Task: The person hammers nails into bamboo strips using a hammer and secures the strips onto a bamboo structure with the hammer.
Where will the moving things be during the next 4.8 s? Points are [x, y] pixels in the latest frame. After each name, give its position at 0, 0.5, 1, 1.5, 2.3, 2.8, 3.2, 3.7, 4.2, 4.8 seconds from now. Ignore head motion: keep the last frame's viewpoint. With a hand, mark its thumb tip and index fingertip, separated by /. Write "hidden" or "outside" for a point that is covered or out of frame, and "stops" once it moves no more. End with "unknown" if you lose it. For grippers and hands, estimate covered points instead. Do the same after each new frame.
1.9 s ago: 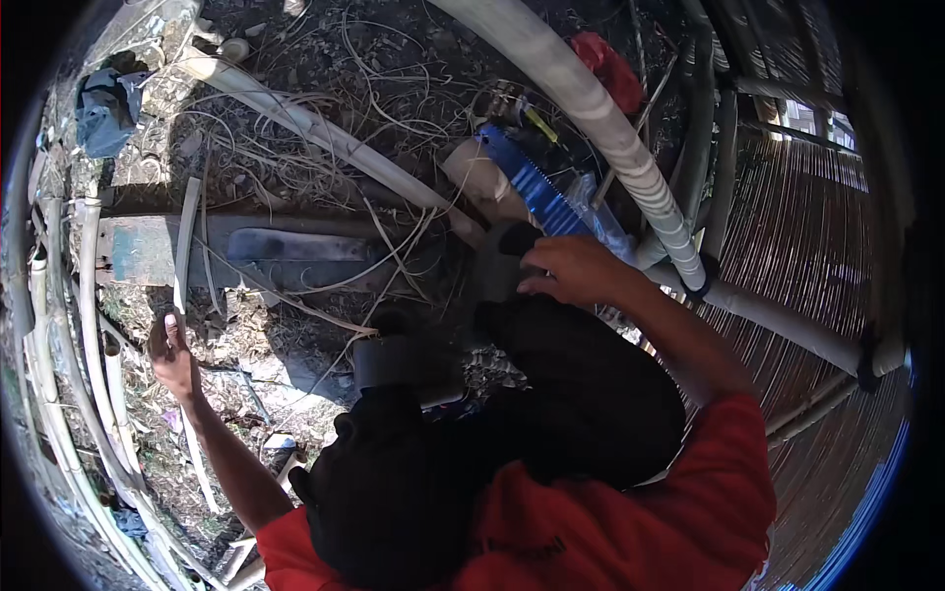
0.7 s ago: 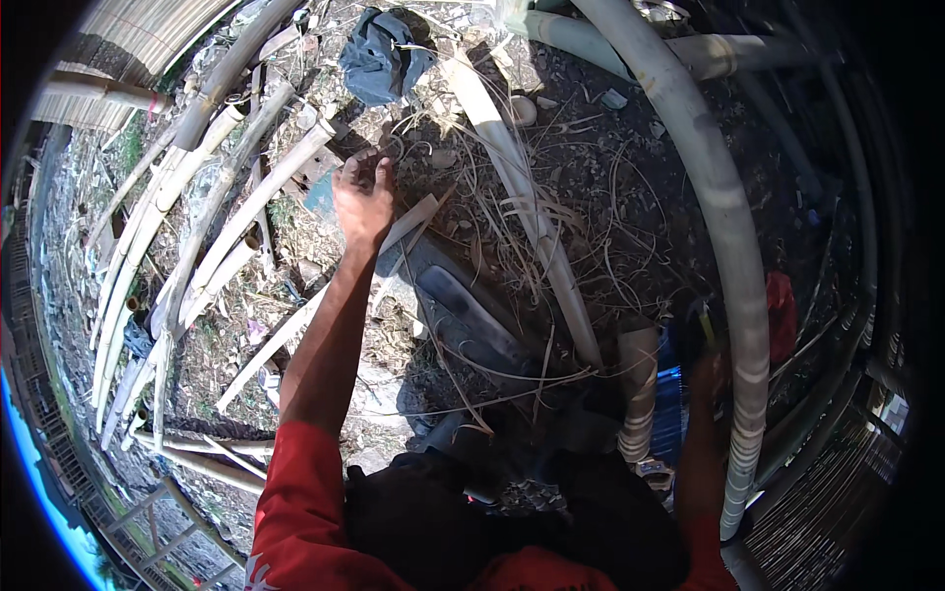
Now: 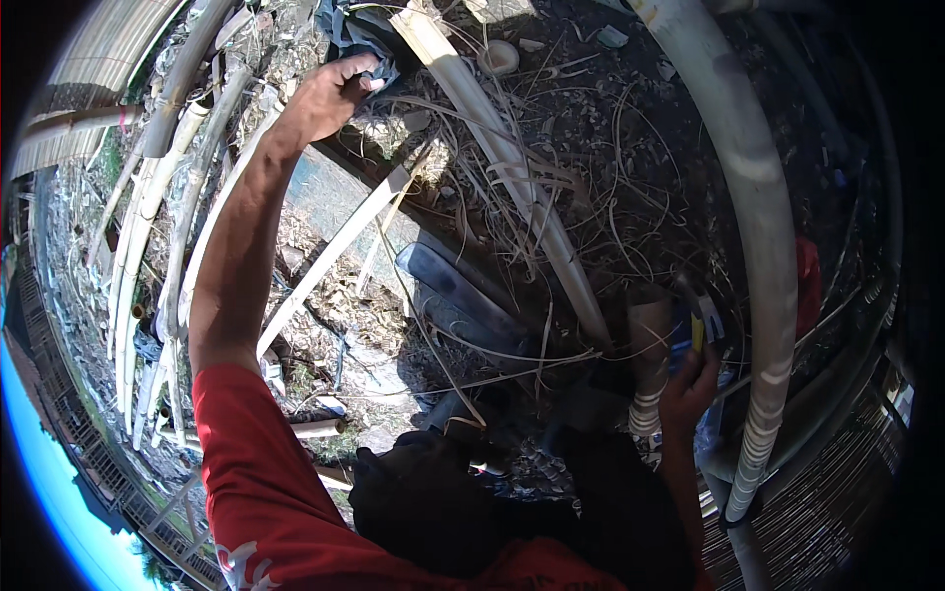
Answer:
claw hammer with yellow and black handle: [697, 337] [687, 341] [686, 344] [675, 335] [627, 197] stops
dark grey plastic bag: [359, 40] [365, 55] [371, 68] [362, 61] [356, 88] stops
left hand: [367, 80]/[375, 61] [380, 78]/[355, 76] [371, 80]/[355, 79] [368, 89]/[359, 73] [333, 118]/[335, 114] [272, 130]/[270, 117] [254, 238]/[243, 227] [335, 227]/[303, 224] [306, 252]/[274, 247] [312, 285]/[302, 281]
right hand: [694, 356]/[702, 341] [687, 363]/[695, 347] [683, 364]/[693, 348] [674, 356]/[683, 340] [702, 258]/[712, 262] [785, 279]/[790, 277] [803, 258]/[795, 244] [819, 267]/[811, 252] [863, 237]/[866, 213] [411, 223]/[411, 214]

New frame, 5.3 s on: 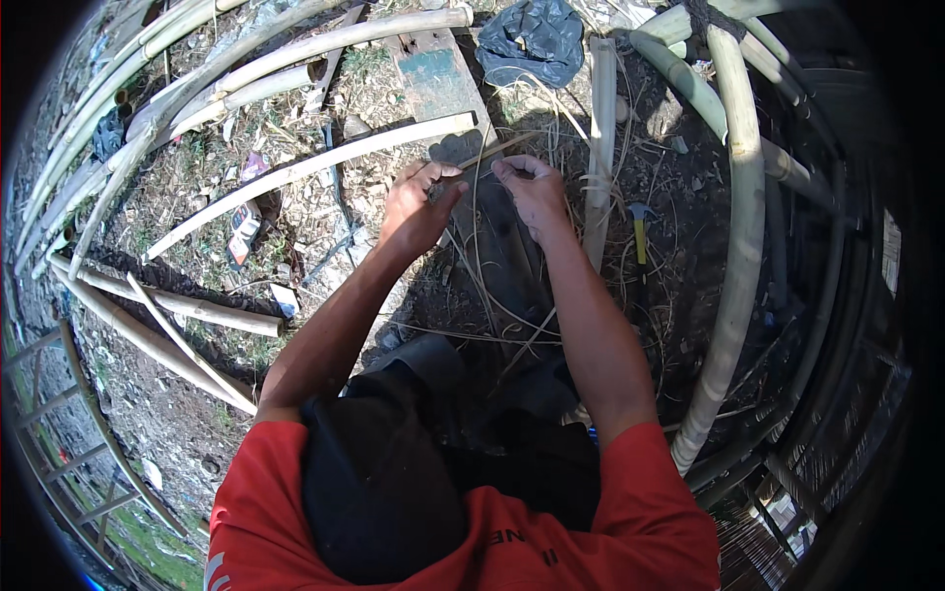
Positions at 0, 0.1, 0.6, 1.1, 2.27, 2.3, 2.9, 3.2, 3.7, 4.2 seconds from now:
claw hammer with yellow and black handle: [641, 245] [641, 245] [641, 245] [632, 238] [657, 217] [646, 210] [500, 161] [494, 168] [493, 165] [520, 144]
left hand: [459, 184]/[451, 171] [469, 190]/[459, 175] [471, 180]/[469, 171] [424, 102]/[422, 98] [448, 126]/[450, 121] [449, 126]/[451, 121] [446, 130]/[453, 126] [448, 129]/[455, 125] [435, 120]/[446, 117] [436, 122]/[442, 119]
right hand: [490, 164]/[495, 165] [487, 166]/[494, 167] [475, 174]/[489, 180] [630, 276]/[635, 275] [632, 261]/[628, 251] [618, 255]/[614, 244] [498, 198]/[512, 186] [496, 207]/[509, 192] [497, 206]/[507, 188] [497, 188]/[509, 167]

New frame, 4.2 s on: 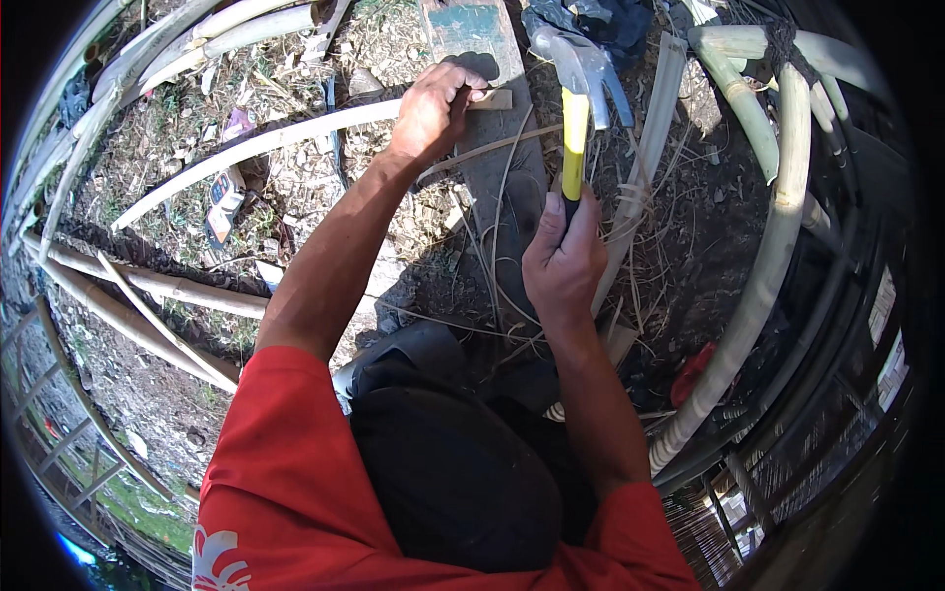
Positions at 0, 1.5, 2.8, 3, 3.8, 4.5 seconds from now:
claw hammer with yellow and black handle: [574, 145] [527, 236] [440, 269] stops
long flat bamboo strip: [298, 131] [312, 120] [328, 89] [369, 90] [387, 94] [356, 92]
left hand: [470, 90]/[478, 87] [352, 118]/[362, 101] [311, 86]/[312, 88] [363, 89]/[356, 89] [417, 79]/[396, 80] [352, 82]/[345, 89]
right hand: [543, 195]/[561, 173] [523, 282]/[536, 269] [631, 348]/[635, 356] [656, 389]/[660, 387] [522, 160]/[533, 164] [514, 162]/[529, 170]

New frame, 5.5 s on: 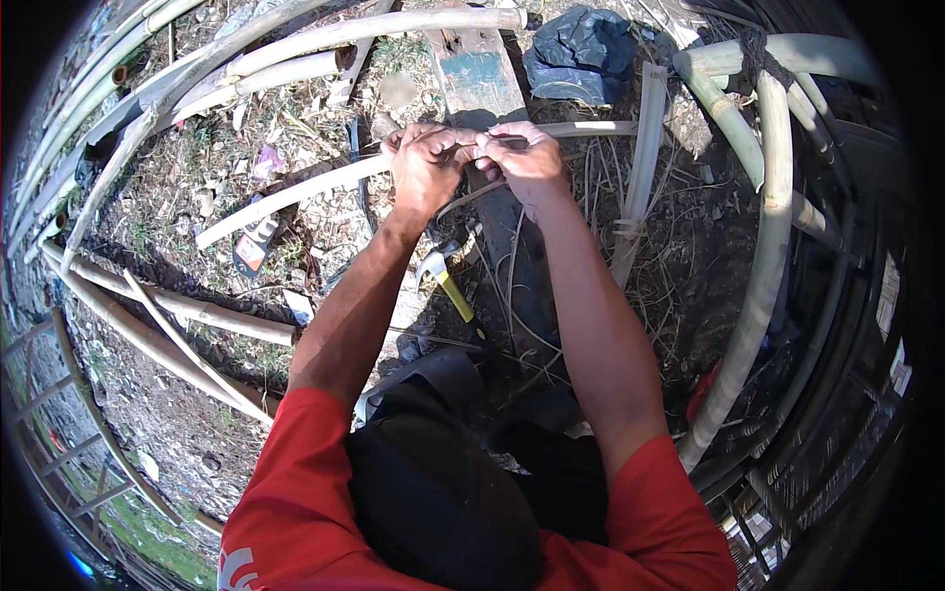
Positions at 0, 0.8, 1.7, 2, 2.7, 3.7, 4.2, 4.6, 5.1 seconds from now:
claw hammer with yellow and black handle: [458, 300] [458, 300] [477, 315] [532, 247] [491, 176] [484, 171] [485, 172] [501, 168] [553, 256]
long flat bamboo strip: [411, 155] [424, 149] [414, 152] [418, 151] [409, 151] [404, 155] [404, 150] [407, 154] [362, 148]
left hand: [475, 150]/[476, 137] [452, 144]/[457, 135] [456, 144]/[456, 131] [463, 146]/[463, 134] [458, 145]/[459, 136] [441, 153]/[420, 96] [440, 148]/[419, 92] [442, 152]/[422, 97] [390, 138]/[390, 139]
right hand: [483, 140]/[487, 134] [496, 302]/[508, 296] [484, 350]/[482, 337] [521, 303]/[522, 283] [509, 244]/[510, 184] [523, 242]/[505, 179] [527, 234]/[524, 178] [529, 234]/[514, 180] [561, 288]/[578, 251]

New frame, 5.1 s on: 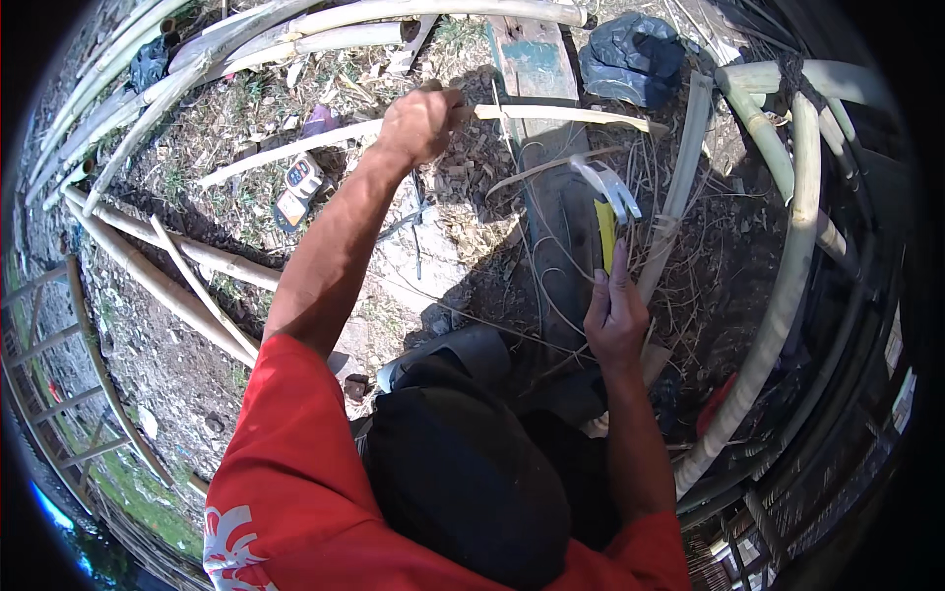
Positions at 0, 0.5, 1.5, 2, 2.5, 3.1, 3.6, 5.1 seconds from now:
claw hammer with yellow and black handle: [607, 236] [646, 254] [649, 241] [655, 250] [655, 250] [655, 250] [655, 250] [649, 242]
long flat bamboo strip: [422, 118] [488, 116] [544, 138] [532, 161] [538, 154] [593, 153] [579, 144] [608, 159]
left hand: [452, 112]/[451, 114] [453, 135]/[487, 109] [600, 111]/[598, 88] [417, 201]/[413, 184] [427, 196]/[423, 188] [484, 150]/[491, 143] [539, 140]/[541, 131] [537, 149]/[543, 150]
right hand: [605, 273]/[627, 238] [617, 278]/[649, 257] [643, 252]/[674, 250] [578, 181]/[586, 180] [601, 180]/[605, 173] [619, 197]/[623, 193] [570, 146]/[573, 140] [644, 247]/[655, 250]

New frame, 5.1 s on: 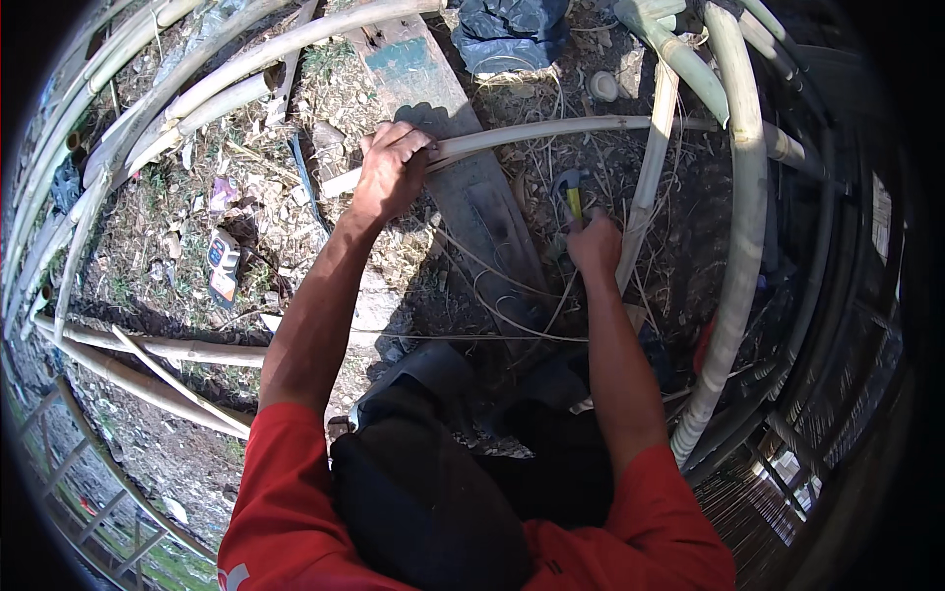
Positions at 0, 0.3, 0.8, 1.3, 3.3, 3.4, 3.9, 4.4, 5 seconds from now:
claw hammer with yellow and black handle: [576, 207] [575, 213] [566, 190] [492, 183] [449, 165] [471, 160] [462, 169] [451, 168] [572, 277]
long flat bamboo strip: [502, 136] [503, 136] [495, 136] [493, 137] [498, 138] [502, 138] [501, 140] [502, 135] [469, 155]
left hand: [424, 151]/[431, 151] [423, 149]/[431, 148] [426, 147]/[432, 148] [425, 153]/[430, 149] [415, 142]/[392, 153] [415, 143]/[391, 155] [419, 144]/[401, 152] [414, 140]/[396, 150] [327, 207]/[318, 207]
right hand: [575, 211]/[589, 210] [572, 241]/[588, 238] [579, 224]/[586, 182] [510, 232]/[511, 182] [491, 224]/[484, 171] [490, 222]/[484, 168] [497, 229]/[482, 179] [497, 222]/[494, 173] [561, 293]/[575, 285]

